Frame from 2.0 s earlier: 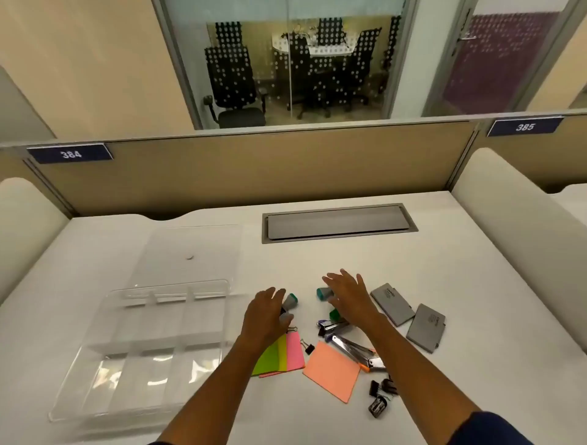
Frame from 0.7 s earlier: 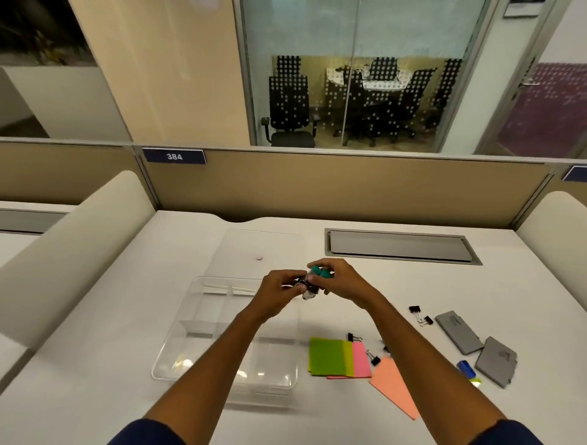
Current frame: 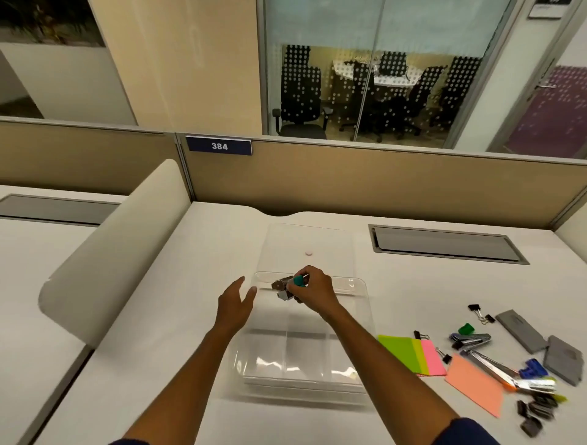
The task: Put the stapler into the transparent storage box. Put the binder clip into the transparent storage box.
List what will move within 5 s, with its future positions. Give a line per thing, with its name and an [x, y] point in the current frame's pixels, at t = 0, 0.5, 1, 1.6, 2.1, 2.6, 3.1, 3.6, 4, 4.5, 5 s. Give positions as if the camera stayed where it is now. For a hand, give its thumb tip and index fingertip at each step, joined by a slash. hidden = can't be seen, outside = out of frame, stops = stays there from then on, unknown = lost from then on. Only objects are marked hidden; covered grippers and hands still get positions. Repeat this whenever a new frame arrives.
teal and grey stamp: [283, 288] [275, 291] [269, 294] stops
teal and grey stamp: [298, 281] [271, 288] [271, 310] stops
black binder clip: [420, 335] [420, 335] [420, 335] [420, 335] [420, 335] [419, 335] [431, 335] [444, 335] [433, 332] [412, 328] [421, 332]
black binder clip: [446, 358] [446, 358] [446, 358] [446, 358] [446, 358] [452, 352] [464, 344] [466, 330] [437, 329] [415, 326] [425, 330]
left hand: [254, 288]/[244, 280] [248, 301]/[247, 310] [248, 289]/[240, 285] [356, 289]/[337, 265] [425, 326]/[419, 309] [420, 334]/[425, 321] [420, 333]/[429, 326] [451, 323]/[462, 321] [424, 306]/[451, 319] [401, 300]/[426, 314] [414, 302]/[436, 319]
right hand: [291, 286]/[297, 280] [264, 294]/[277, 284] [280, 280]/[290, 286] [400, 309]/[422, 285] [452, 365]/[448, 335] [457, 362]/[456, 339] [470, 353]/[473, 334] [469, 334]/[475, 312] [491, 326]/[493, 308] [490, 325]/[471, 305] [489, 333]/[487, 323]

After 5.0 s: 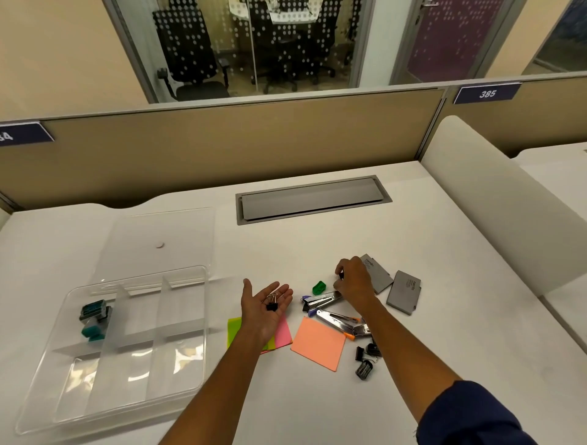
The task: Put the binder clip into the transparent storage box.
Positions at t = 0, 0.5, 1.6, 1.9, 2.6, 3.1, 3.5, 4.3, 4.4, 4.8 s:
black binder clip: [271, 304] [289, 304] [260, 322] [272, 322] [289, 330] [286, 328] [261, 312] [150, 304] [148, 303] [137, 310]
black binder clip: [272, 302] [290, 303] hidden hidden hidden hidden hidden hidden hidden hidden
pair of black binder clips: [341, 273] [309, 278] [258, 324] [269, 326] [287, 334] [283, 332] [255, 317] [129, 311] [127, 310] hidden
left hand: [253, 278]/[282, 287] [273, 275]/[303, 288] [244, 304]/[270, 311] [262, 312]/[281, 318] [278, 309]/[304, 325] [273, 307]/[300, 323] [227, 299]/[263, 305] [76, 297]/[124, 293] [71, 295]/[118, 294] [107, 281]/[149, 275]
right hand: [340, 284]/[338, 276] [304, 288]/[300, 279] [261, 321]/[260, 310] [331, 322]/[331, 312] [355, 353]/[363, 337] [319, 330]/[328, 317] [277, 305]/[275, 292] [138, 301]/[126, 303] [134, 302]/[132, 303] [187, 279]/[185, 274]

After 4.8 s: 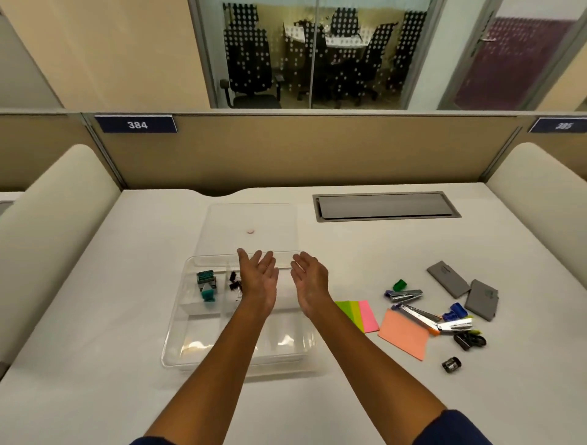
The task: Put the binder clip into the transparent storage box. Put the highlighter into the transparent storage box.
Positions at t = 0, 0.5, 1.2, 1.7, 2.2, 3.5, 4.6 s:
blue and silver stapler: [405, 296] [405, 296] [416, 296] [426, 295] [419, 318] [380, 316] [285, 280]
orange and silver stapler: [418, 317] [424, 313] [432, 308] [460, 302] [419, 308] [389, 304] [278, 264]
yellow and silver stapler: [456, 325] [456, 325] [456, 325] [456, 325] hidden [421, 295] [287, 260]
left hand: [243, 249]/[264, 252] [362, 265]/[369, 272] [410, 300]/[413, 296] [428, 296]/[421, 286] [425, 274]/[443, 305] [395, 291]/[400, 299] [287, 266]/[293, 260]
right hand: [303, 258]/[297, 254] [407, 288]/[405, 279] [433, 316]/[438, 304] [464, 299]/[465, 292] [433, 308]/[420, 295] [409, 315]/[423, 273] [281, 264]/[278, 265]

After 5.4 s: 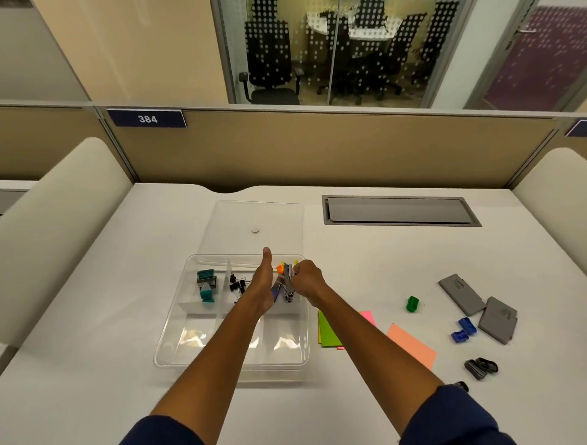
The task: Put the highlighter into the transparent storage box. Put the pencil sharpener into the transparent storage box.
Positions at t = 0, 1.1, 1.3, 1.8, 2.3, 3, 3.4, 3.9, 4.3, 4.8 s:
green pencil sharpener: [413, 304] [413, 304] [413, 304] [413, 311] [423, 309] [436, 328] [443, 339] [401, 325] [373, 330] [289, 303]
blue pencil sharpeners: [464, 330] hidden hidden [461, 335] [478, 346] [494, 355] [483, 367] [450, 383] [428, 343] [315, 311]
black pencil sharpener: [476, 369] [476, 369] [476, 369] [476, 369] [476, 369] [468, 372] [459, 345] [414, 324] [383, 326] [297, 302]
black pencil sharpener: [462, 386] [462, 386] [462, 386] [462, 386] [462, 386] [462, 386] [462, 386] [448, 388] [422, 335] [307, 297]
left hand: [267, 249]/[273, 261] [386, 298]/[386, 295] [402, 310]/[399, 298] [412, 311]/[419, 306] [428, 308]/[437, 305] [486, 387]/[476, 362] [476, 354]/[463, 347] [417, 309]/[425, 322] [366, 300]/[388, 322] [270, 286]/[295, 292]
right hand: [288, 282]/[289, 281] [439, 319]/[441, 301] [447, 329]/[452, 311] [466, 337]/[460, 327] [493, 357]/[480, 335] [498, 358]/[494, 345] [483, 372]/[482, 357] [464, 396]/[450, 376] [416, 346]/[420, 330] [298, 305]/[306, 294]

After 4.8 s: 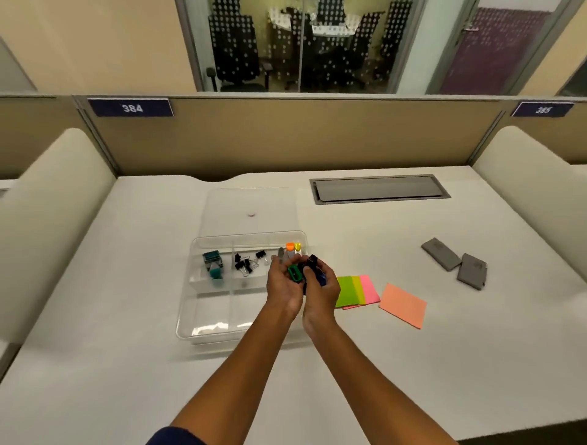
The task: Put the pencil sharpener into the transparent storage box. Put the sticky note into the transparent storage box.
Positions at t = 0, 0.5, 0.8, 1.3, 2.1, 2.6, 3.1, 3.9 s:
green pencil sharpener: [294, 273] [214, 288] [198, 294] [199, 301] [200, 312] stops
blue pencil sharpeners: [319, 275] [233, 288] [220, 294] [219, 319] stops
black pencil sharpener: [302, 271] [223, 283] [209, 287] [210, 291] [213, 297] stops
black pencil sharpener: [312, 262] [232, 280] [219, 283] [211, 300] [199, 329] stops
green and yellow sticky notes: [349, 291] [349, 291] [349, 291] [349, 291] [349, 291] [355, 293] [348, 308] [361, 268]
orange sticky note pad: [403, 306] [403, 306] [403, 306] [403, 306] [403, 306] [395, 304] [399, 309] [363, 289]
left hand: [277, 256]/[302, 258] [188, 275]/[219, 269] [167, 279]/[201, 274] [187, 263]/[213, 259] [360, 288]/[353, 272] [362, 308]/[353, 271] [361, 298]/[344, 282] [356, 277]/[352, 268]
right hand: [306, 269]/[312, 259] [226, 276]/[219, 277] [221, 268]/[201, 276] [251, 259]/[239, 262] [379, 303]/[394, 278] [386, 309]/[398, 286] [400, 288]/[396, 283] [394, 284]/[389, 271]

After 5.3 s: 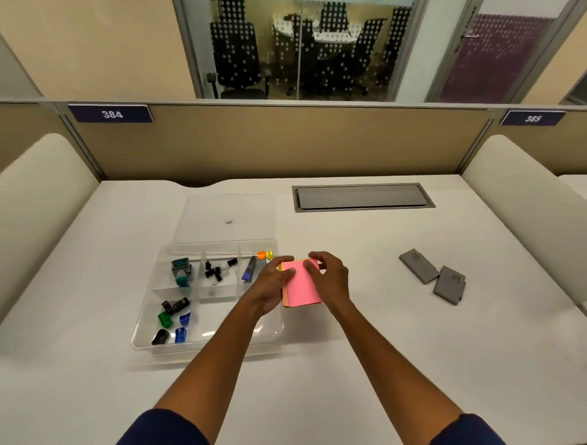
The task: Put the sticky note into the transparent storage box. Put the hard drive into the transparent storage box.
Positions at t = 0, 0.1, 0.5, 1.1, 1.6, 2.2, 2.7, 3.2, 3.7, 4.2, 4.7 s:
green and yellow sticky notes: [284, 290] [274, 290] [217, 301] hidden hidden hidden hidden hidden hidden hidden hidden
pink sticky note pad: [302, 283] [290, 282] [231, 297] [215, 316] stops
orange sticky note pad: [289, 295] [277, 296] [205, 314] hidden hidden hidden hidden hidden hidden hidden hidden
flat grey hard drive case: [419, 266] [419, 266] [419, 266] [419, 266] [419, 266] [419, 266] [419, 266] [419, 266] [421, 267] [395, 265] [330, 257]
flat grey hard drive case: [449, 285] [449, 285] [449, 285] [449, 285] [449, 285] [449, 285] [449, 285] [449, 282] [458, 280] [401, 261] [334, 254]
left hand: [294, 270]/[295, 261] [280, 271]/[281, 259] [220, 276]/[226, 273] [153, 263]/[175, 269] [169, 258]/[191, 263] [315, 260]/[303, 238] [372, 281]/[360, 251] [411, 287]/[398, 253] [433, 280]/[416, 245] [419, 280]/[387, 234] [347, 280]/[324, 228]
right hand: [309, 260]/[311, 254] [298, 255]/[302, 249] [236, 289]/[238, 267] [216, 304]/[218, 291] [235, 285]/[244, 262] [335, 282]/[358, 258] [399, 289]/[424, 272] [435, 290]/[458, 274] [450, 287]/[487, 278] [392, 274]/[409, 254] [322, 264]/[342, 245]

